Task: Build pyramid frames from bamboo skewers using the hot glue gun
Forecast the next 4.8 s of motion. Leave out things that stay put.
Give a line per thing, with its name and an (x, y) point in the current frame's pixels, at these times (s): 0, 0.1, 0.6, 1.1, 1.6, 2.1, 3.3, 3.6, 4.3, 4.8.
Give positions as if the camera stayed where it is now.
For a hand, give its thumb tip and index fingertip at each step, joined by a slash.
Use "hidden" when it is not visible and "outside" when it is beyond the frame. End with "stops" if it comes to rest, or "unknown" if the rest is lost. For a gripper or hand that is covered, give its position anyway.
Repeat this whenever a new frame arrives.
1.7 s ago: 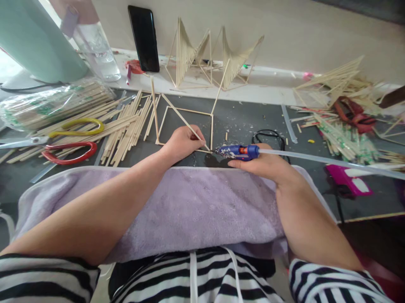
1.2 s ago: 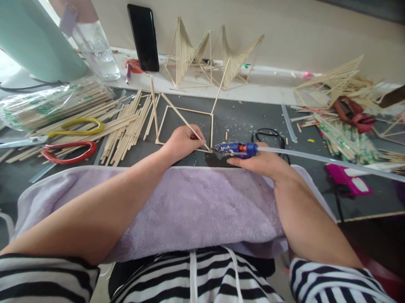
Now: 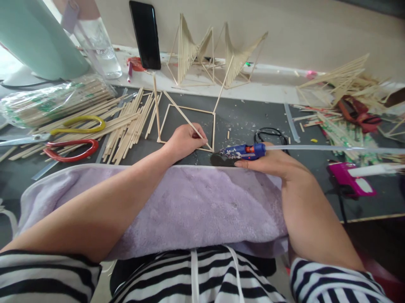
blue hot glue gun: (247, 151) (249, 150) (251, 137) (245, 139) (244, 139) (243, 138) (243, 139) (243, 138) (242, 137) (256, 129)
right hand: (235, 163)/(236, 159) (236, 162)/(235, 157) (231, 147)/(233, 146) (228, 147)/(227, 145) (228, 147)/(224, 145) (228, 147)/(223, 143) (227, 147)/(223, 144) (227, 147)/(222, 143) (226, 146)/(224, 145) (242, 129)/(240, 135)

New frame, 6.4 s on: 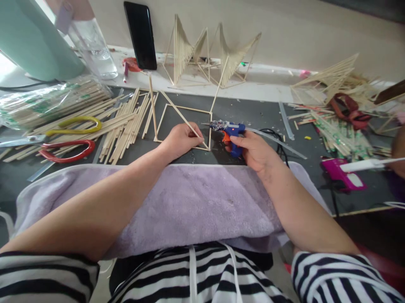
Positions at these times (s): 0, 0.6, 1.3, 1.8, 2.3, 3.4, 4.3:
blue hot glue gun: (232, 134) (234, 131) (254, 126) (250, 139) (242, 144) (241, 143) (248, 130)
right hand: (228, 138)/(231, 132) (236, 136)/(234, 130) (243, 139)/(259, 107) (238, 153)/(239, 149) (233, 155)/(236, 155) (234, 151)/(236, 157) (243, 128)/(242, 127)

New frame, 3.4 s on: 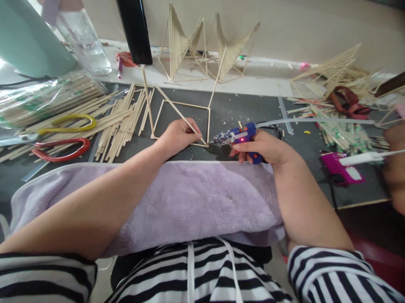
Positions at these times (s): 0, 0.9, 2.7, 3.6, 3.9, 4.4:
blue hot glue gun: (239, 138) (246, 125) (239, 131) stops
bamboo skewer: (181, 115) (182, 115) (176, 109) (186, 114) stops
left hand: (202, 137)/(199, 137) (202, 137)/(199, 137) (197, 138)/(195, 136) (147, 106)/(155, 104) (142, 84)/(139, 66) (141, 77)/(145, 66)
right hand: (232, 147)/(234, 153) (241, 123)/(240, 122) (176, 113)/(176, 118) (180, 112)/(181, 118) stops

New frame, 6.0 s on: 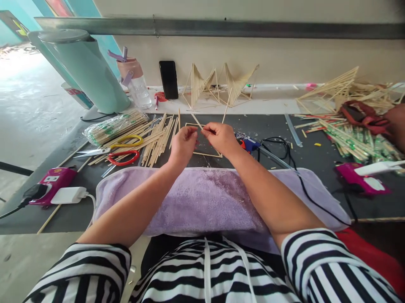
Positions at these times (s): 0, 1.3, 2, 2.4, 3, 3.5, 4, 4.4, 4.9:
left hand: (195, 134)/(197, 130) (177, 115)/(179, 109) (191, 120)/(196, 113) (194, 115)/(195, 114) (195, 115)/(194, 117) (195, 116)/(194, 113) (195, 119)/(195, 113) stops

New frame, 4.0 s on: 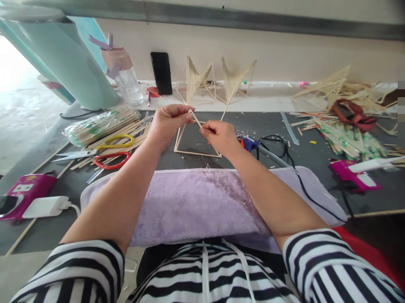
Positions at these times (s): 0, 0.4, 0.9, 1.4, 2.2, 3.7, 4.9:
right hand: (201, 130)/(201, 135) (201, 130)/(201, 135) (201, 130)/(201, 135) (201, 131)/(201, 135) (200, 131)/(200, 134) (190, 108)/(189, 109) (191, 107)/(189, 109)

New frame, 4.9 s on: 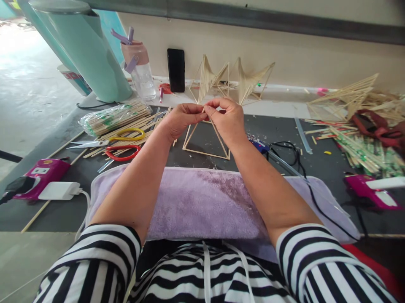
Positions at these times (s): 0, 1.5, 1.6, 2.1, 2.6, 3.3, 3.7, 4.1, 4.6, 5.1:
blue hot glue gun: (260, 147) (260, 147) (260, 147) (260, 147) (260, 147) (260, 147) (260, 147) (258, 149) (269, 127) (263, 79)
right hand: (205, 105)/(203, 107) (232, 149)/(229, 148) (231, 154)/(228, 153) (230, 158)/(226, 156) (229, 159)/(226, 157) (232, 139)/(227, 136) (272, 145)/(272, 151) (251, 151)/(260, 162) (273, 136)/(268, 135) (247, 105)/(246, 93)

